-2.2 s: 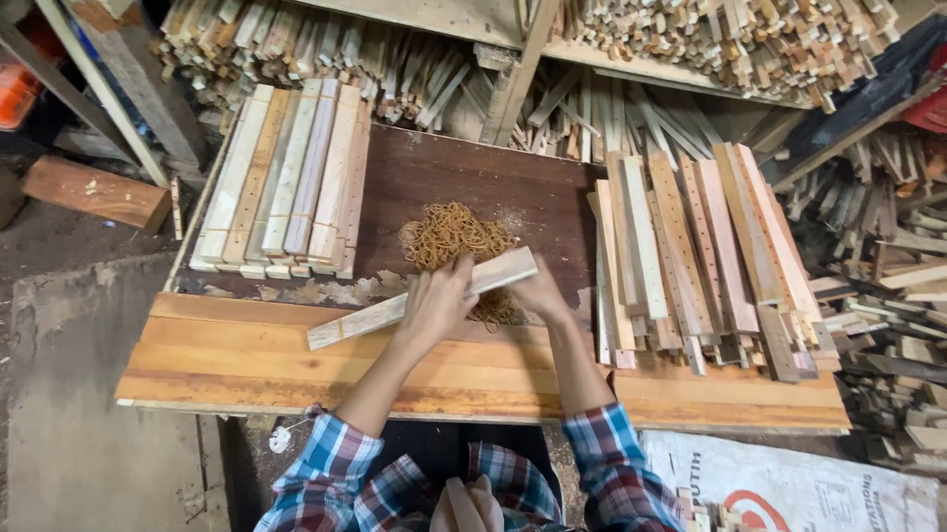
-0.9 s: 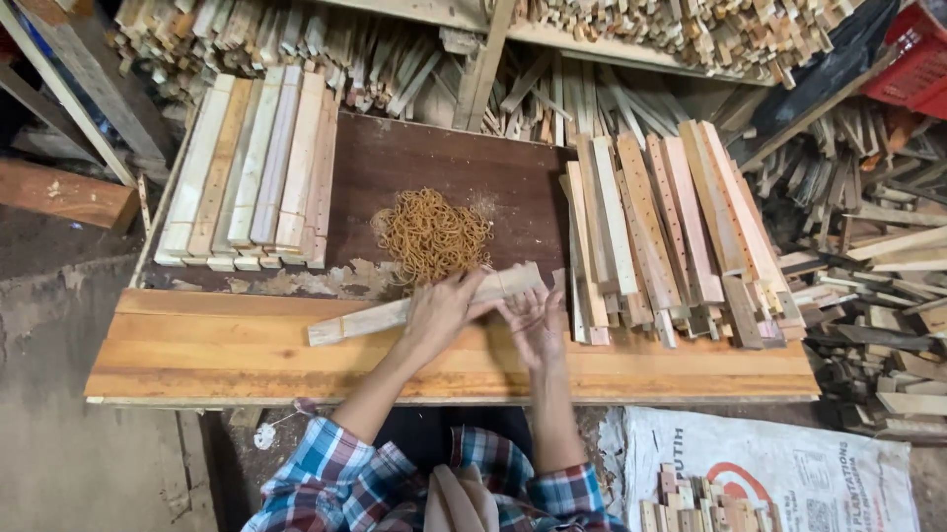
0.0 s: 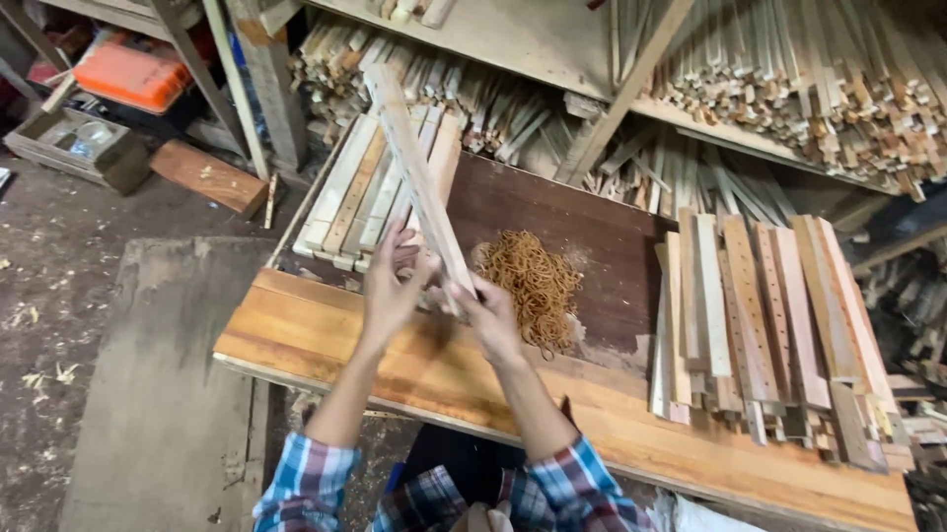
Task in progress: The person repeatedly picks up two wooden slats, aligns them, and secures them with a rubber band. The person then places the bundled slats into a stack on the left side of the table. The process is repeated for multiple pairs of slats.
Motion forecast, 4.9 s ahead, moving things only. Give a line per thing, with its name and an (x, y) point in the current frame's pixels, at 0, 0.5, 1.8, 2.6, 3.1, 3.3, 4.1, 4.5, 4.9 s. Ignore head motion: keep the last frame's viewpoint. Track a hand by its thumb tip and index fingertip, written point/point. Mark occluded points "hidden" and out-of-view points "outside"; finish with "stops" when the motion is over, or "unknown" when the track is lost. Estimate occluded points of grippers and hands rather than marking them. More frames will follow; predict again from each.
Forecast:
tan wooden slat pair: (419, 185) (370, 157) (379, 162) stops
pale cream wooden slat pair: (678, 318) (678, 318) (678, 318) (669, 298) (651, 303) (650, 303) (645, 301) (605, 324) (492, 321)
left hand: (431, 260)/(396, 218) (356, 185)/(356, 168) (613, 344)/(617, 323) (631, 352)/(628, 334) (632, 356)/(620, 336) (634, 350)/(622, 326) (626, 350)/(614, 330) (527, 370)/(544, 338) (443, 346)/(461, 314)
right hand: (446, 292)/(453, 270) (331, 227)/(361, 201) (656, 369)/(669, 359) (626, 380)/(653, 371) (663, 358)/(679, 337) (672, 359)/(683, 345) (613, 372)/(632, 365) (648, 319)/(645, 306) (589, 319)/(584, 309)

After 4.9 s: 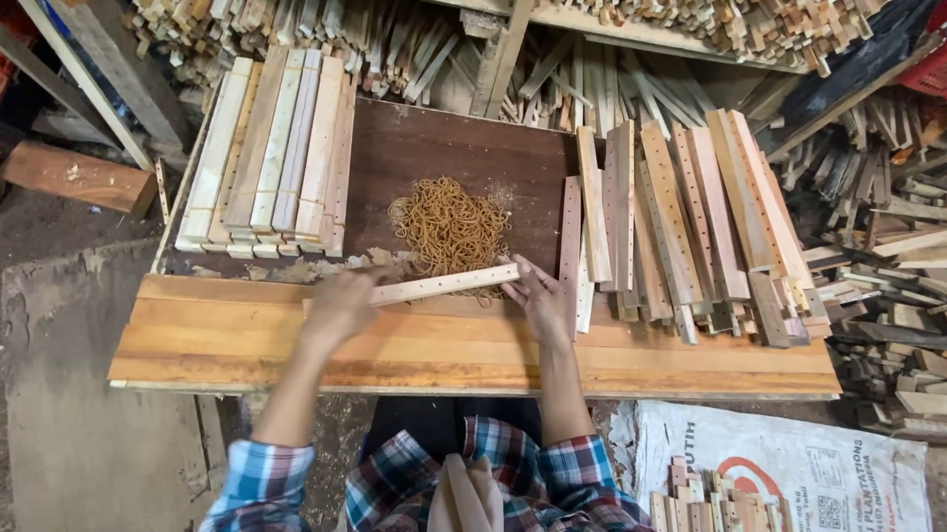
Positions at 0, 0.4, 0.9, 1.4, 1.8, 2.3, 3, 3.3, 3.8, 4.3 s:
pale cream wooden slat pair: (417, 290) (409, 291) (406, 292) (411, 294) (423, 268) (429, 273) (432, 288) (418, 287) (468, 215) (483, 221)
left hand: (378, 323)/(391, 285) (479, 295)/(480, 280) (472, 297)/(471, 278) (475, 301)/(470, 286) (481, 262)/(481, 242) (482, 268)/(488, 249) (490, 275)/(503, 251) (481, 294)/(492, 300) (459, 269)/(446, 213) (501, 238)/(492, 215)
right hand: (522, 264)/(517, 254) (521, 265)/(515, 256) (517, 270)/(516, 260) (480, 221)/(477, 219) (492, 253)/(499, 268) (543, 254)/(540, 237) (574, 292)/(553, 264) (519, 288)/(510, 278) (515, 308)/(506, 303) (501, 314)/(493, 299)

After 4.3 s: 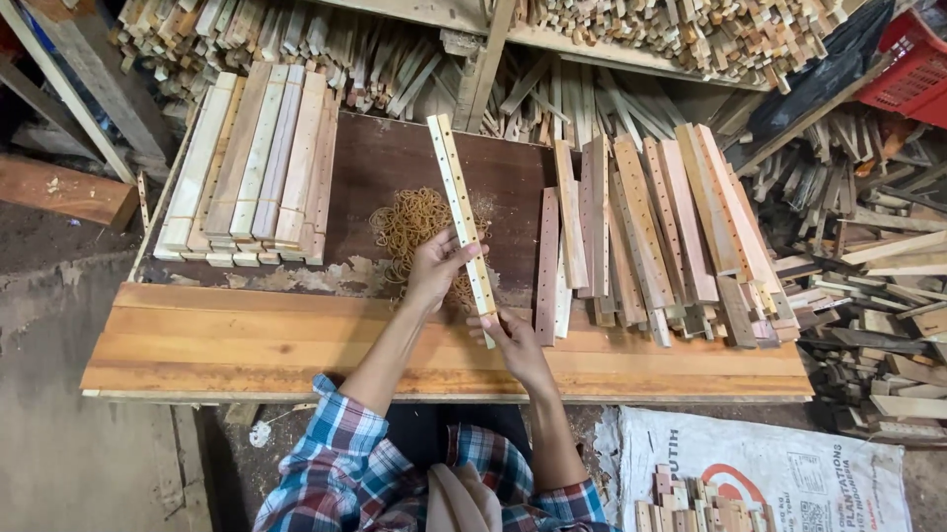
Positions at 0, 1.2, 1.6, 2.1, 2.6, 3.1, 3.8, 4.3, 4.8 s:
pale cream wooden slat pair: (463, 229) (392, 294) (401, 267) (415, 284) (399, 274) (412, 286) (372, 194) (203, 142) (233, 130)
left hand: (482, 247)/(473, 224) (437, 296)/(431, 275) (444, 261)/(439, 238) (468, 283)/(455, 264) (445, 251)/(439, 243) (452, 298)/(466, 298) (382, 244)/(364, 205) (214, 174)/(197, 141) (228, 163)/(227, 149)
right hand: (482, 321)/(475, 306) (458, 217)/(461, 214) (473, 245)/(471, 247) (539, 261)/(536, 251) (493, 325)/(506, 360) (508, 292)/(506, 284) (404, 256)/(393, 253) (199, 216)/(218, 192) (206, 206)/(225, 167)

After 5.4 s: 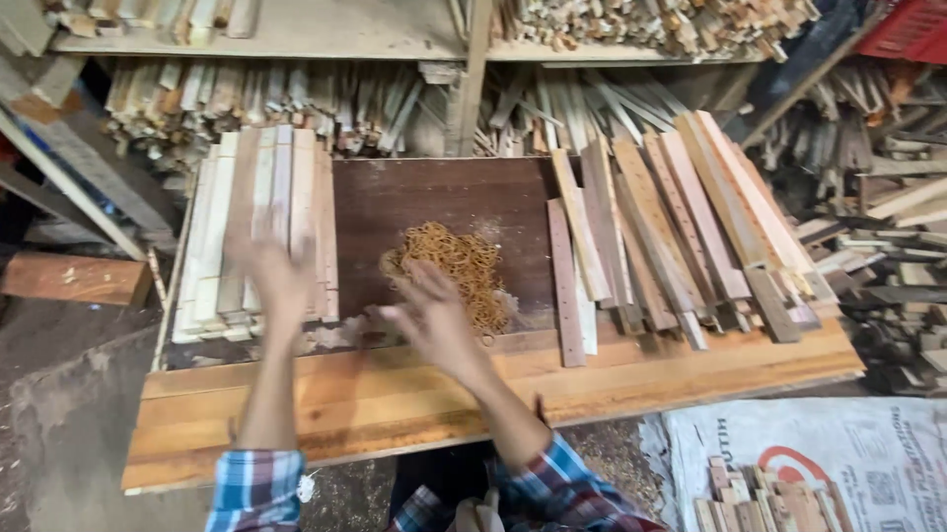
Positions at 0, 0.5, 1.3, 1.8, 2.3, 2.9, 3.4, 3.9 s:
pink wooden slat pair: (565, 281) (560, 270) (580, 221) (524, 302) (425, 331) (417, 340) (412, 351) (410, 348)
left hand: (315, 225)/(270, 207) (557, 308)/(536, 293) (576, 254)/(563, 244) (523, 340)/(518, 312) (395, 363)/(411, 336) (409, 371)/(409, 349) (467, 338)/(465, 322) (471, 339)/(463, 323)
right hand: (384, 311)/(394, 278) (554, 341)/(574, 311) (573, 281)/(582, 284) (541, 343)/(534, 329) (537, 273)/(515, 263) (517, 280)/(509, 272) (496, 272)/(487, 266) (496, 261)/(492, 264)

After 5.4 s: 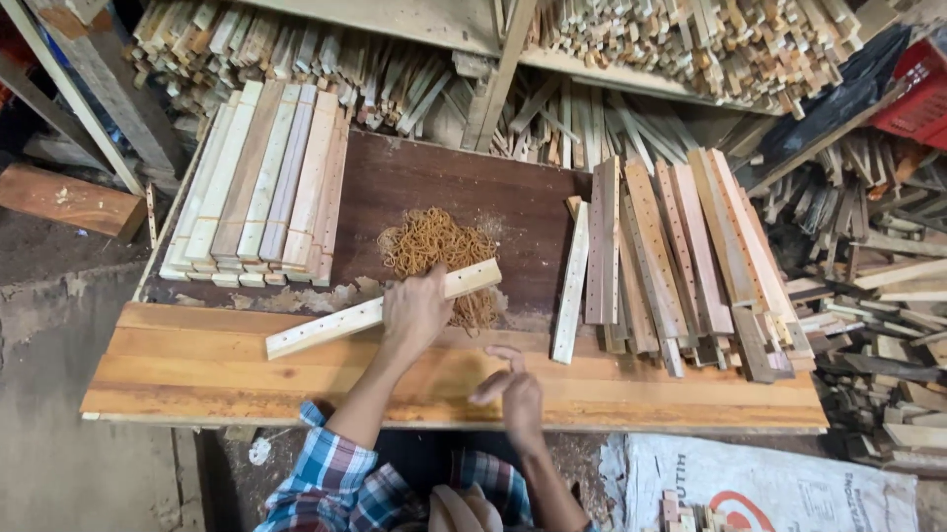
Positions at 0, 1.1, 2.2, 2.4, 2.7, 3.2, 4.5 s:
pink wooden slat pair: (385, 309) (426, 269) (387, 312) (381, 318) stops
left hand: (426, 297)/(439, 281) (454, 314)/(503, 280) (402, 336)/(404, 321) (436, 325)/(427, 295) (445, 334)/(431, 309) (443, 335)/(430, 313) (445, 326)/(432, 307)
right hand: (528, 371)/(478, 384) (489, 353)/(483, 328) (495, 272)/(488, 264) (484, 281)/(477, 275) (461, 235)/(456, 228) (456, 233)/(454, 231) (476, 314)/(471, 288)

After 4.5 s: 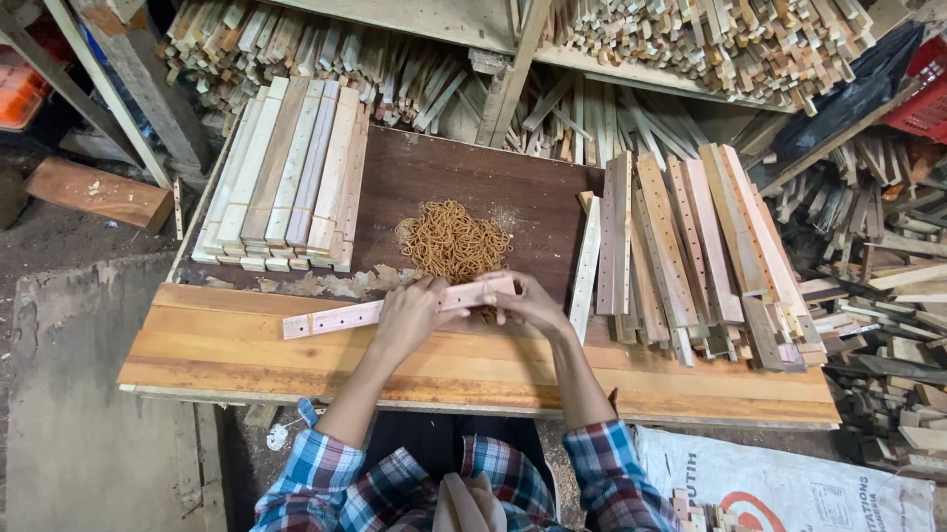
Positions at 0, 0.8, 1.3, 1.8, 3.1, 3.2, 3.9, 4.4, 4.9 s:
pink wooden slat pair: (401, 307) (411, 316) (411, 294) (415, 276) (226, 149) stops
left hand: (457, 315)/(444, 297) (475, 329)/(473, 309) (468, 325)/(467, 323) (457, 292)/(454, 301) (218, 178)/(232, 165) (236, 181)/(247, 177) (442, 231)/(428, 204) (563, 303)/(558, 294) (568, 293)/(562, 285)
right hand: (487, 303)/(482, 279) (516, 292)/(509, 280) (489, 345)/(488, 311) (480, 346)/(476, 330) (194, 238)/(219, 183) (202, 240)/(220, 185) (439, 291)/(451, 267) (554, 320)/(574, 305) (586, 303)/(596, 286)

